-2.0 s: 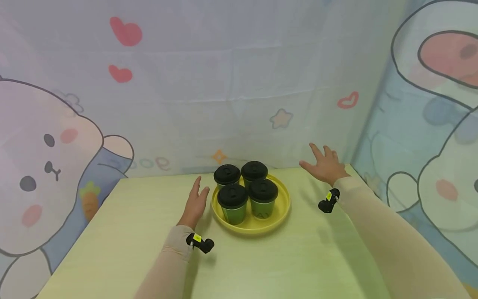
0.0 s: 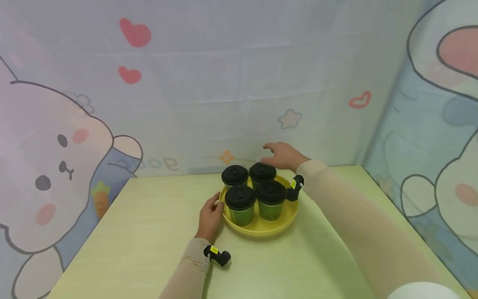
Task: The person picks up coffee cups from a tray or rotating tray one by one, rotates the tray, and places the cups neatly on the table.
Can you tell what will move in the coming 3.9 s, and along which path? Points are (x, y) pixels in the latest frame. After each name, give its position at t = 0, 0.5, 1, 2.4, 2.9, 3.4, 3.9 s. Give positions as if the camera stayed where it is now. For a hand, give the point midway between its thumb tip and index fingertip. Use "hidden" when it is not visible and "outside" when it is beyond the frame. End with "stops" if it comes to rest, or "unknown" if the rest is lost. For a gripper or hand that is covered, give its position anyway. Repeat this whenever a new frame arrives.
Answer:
green coffee cup with black lid: (262, 174) (259, 175) (258, 175) (289, 164) (315, 166) (339, 168) (364, 179)

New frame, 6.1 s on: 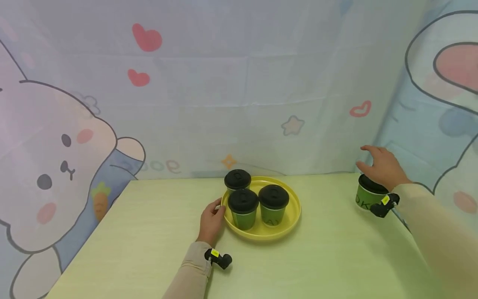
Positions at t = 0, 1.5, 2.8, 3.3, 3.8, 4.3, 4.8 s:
left hand: (223, 198) (223, 198) (263, 188) (284, 214) (282, 224) (280, 229) (275, 231)
right hand: (348, 155) (292, 197) stops

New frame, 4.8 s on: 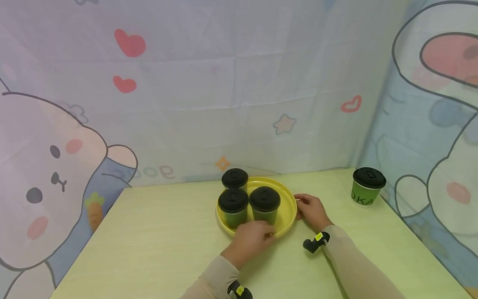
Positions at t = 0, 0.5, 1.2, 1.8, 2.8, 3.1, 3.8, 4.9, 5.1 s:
green coffee cup with black lid: (234, 208) (231, 205) (231, 203) (231, 202) (230, 202) (229, 200) (228, 194) (230, 189) (230, 189)
green coffee cup with black lid: (264, 206) (262, 207) (260, 208) (259, 207) (258, 208) (256, 207) (252, 207) (248, 206) (247, 206)
left hand: (272, 231) (265, 233) (259, 234) (266, 231) (277, 228) (274, 229) (266, 232) (259, 234) (259, 234)

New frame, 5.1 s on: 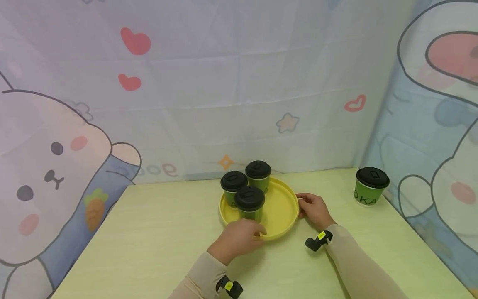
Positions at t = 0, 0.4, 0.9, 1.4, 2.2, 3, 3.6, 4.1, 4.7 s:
green coffee cup with black lid: (258, 175) (258, 175) (258, 175) (261, 175) (265, 177) (269, 180) (272, 181) stops
green coffee cup with black lid: (232, 187) (232, 187) (232, 187) (232, 186) (237, 179) (241, 176) (244, 174) stops
left hand: (262, 232) (274, 229) (281, 223) (280, 227) (270, 231) (262, 232) (256, 232) (249, 227) (220, 196)

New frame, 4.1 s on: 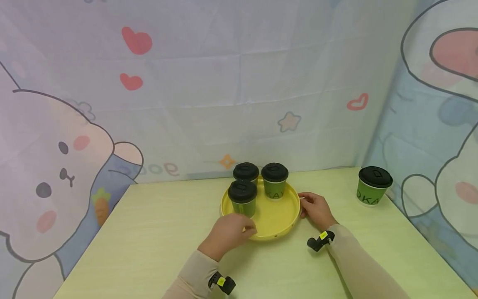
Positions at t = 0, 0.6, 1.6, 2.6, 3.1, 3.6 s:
green coffee cup with black lid: (275, 181) (275, 181) (275, 181) (271, 178) (287, 166) (328, 167)
left hand: (251, 226) (221, 195) stops
right hand: (292, 195) (292, 195) (281, 160) (265, 167) (278, 154) (313, 153)

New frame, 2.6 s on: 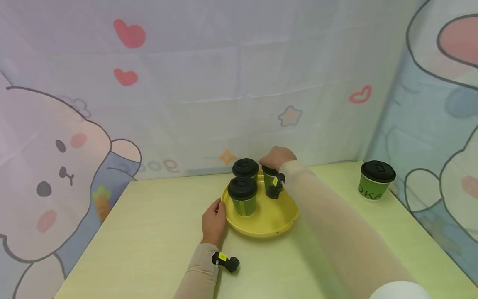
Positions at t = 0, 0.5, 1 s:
green coffee cup with black lid: (271, 174) (287, 162) (329, 163)
right hand: (265, 163) (278, 150) (314, 148)

